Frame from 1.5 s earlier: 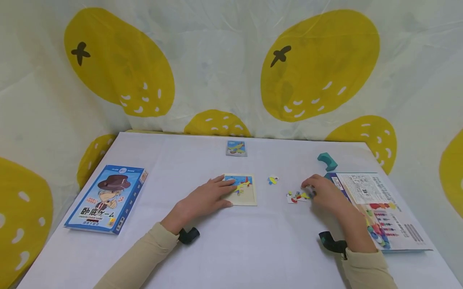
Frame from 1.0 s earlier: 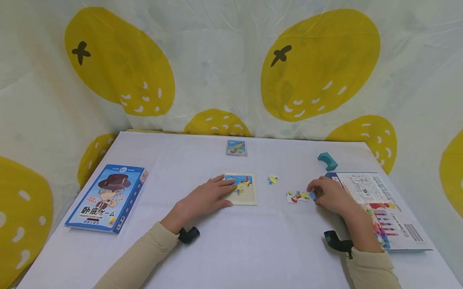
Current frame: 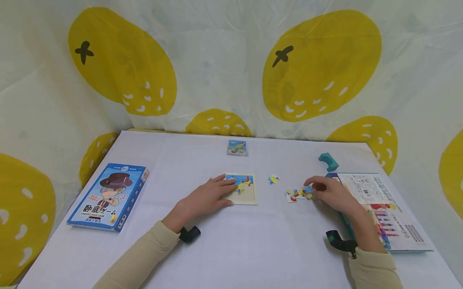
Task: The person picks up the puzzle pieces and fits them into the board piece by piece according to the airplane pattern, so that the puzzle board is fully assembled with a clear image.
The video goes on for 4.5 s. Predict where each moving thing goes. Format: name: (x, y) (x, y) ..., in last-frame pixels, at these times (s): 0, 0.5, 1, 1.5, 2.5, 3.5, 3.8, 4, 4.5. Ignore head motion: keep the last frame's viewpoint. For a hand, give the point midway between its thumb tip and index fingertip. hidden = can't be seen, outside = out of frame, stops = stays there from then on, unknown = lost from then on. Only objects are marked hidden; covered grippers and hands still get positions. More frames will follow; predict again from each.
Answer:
blue and yellow puzzle piece: (309, 189) (300, 188) (287, 186) (260, 187) (247, 187) stops
right hand: (314, 191) (307, 188) (293, 183) (269, 185) (254, 185) (253, 189) (256, 188) (267, 179) (279, 179)

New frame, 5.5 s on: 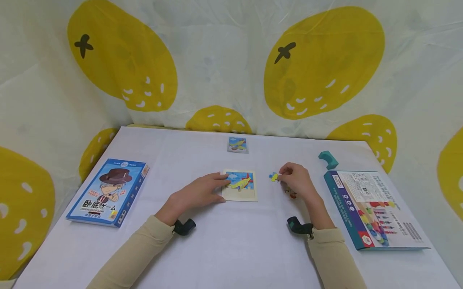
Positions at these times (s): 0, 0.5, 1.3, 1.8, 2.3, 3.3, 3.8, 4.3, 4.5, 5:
white puzzle piece with red patch: (291, 193) (291, 193) (289, 193) (287, 191) (258, 190) (230, 192) stops
right hand: (284, 175) (287, 176) (292, 187) (290, 192) (265, 188) (236, 188) (239, 192) (256, 188) (277, 182) (307, 189)

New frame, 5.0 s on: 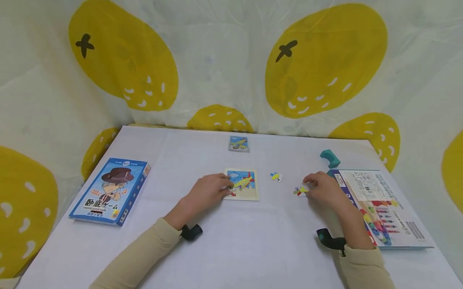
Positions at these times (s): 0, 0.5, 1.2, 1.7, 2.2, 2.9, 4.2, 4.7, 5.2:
yellow, blue and white puzzle piece: (276, 177) (276, 177) (276, 177) (276, 177) (276, 177) (276, 177) (275, 176) (270, 178) (259, 181)
yellow puzzle piece with red spot: (301, 191) (298, 194) (284, 188) (260, 186) (242, 191) stops
right hand: (309, 188) (305, 195) (292, 188) (268, 185) (248, 189) (249, 190) (279, 176) (276, 179) (264, 180)

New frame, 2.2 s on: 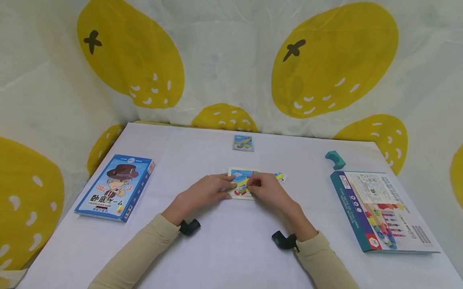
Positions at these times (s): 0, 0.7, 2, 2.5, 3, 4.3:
yellow, blue and white puzzle piece: (280, 177) (280, 177) (280, 176) (275, 178) (263, 181) (254, 191)
right hand: (252, 189) (253, 190) (283, 176) (280, 180) (268, 180) (259, 190)

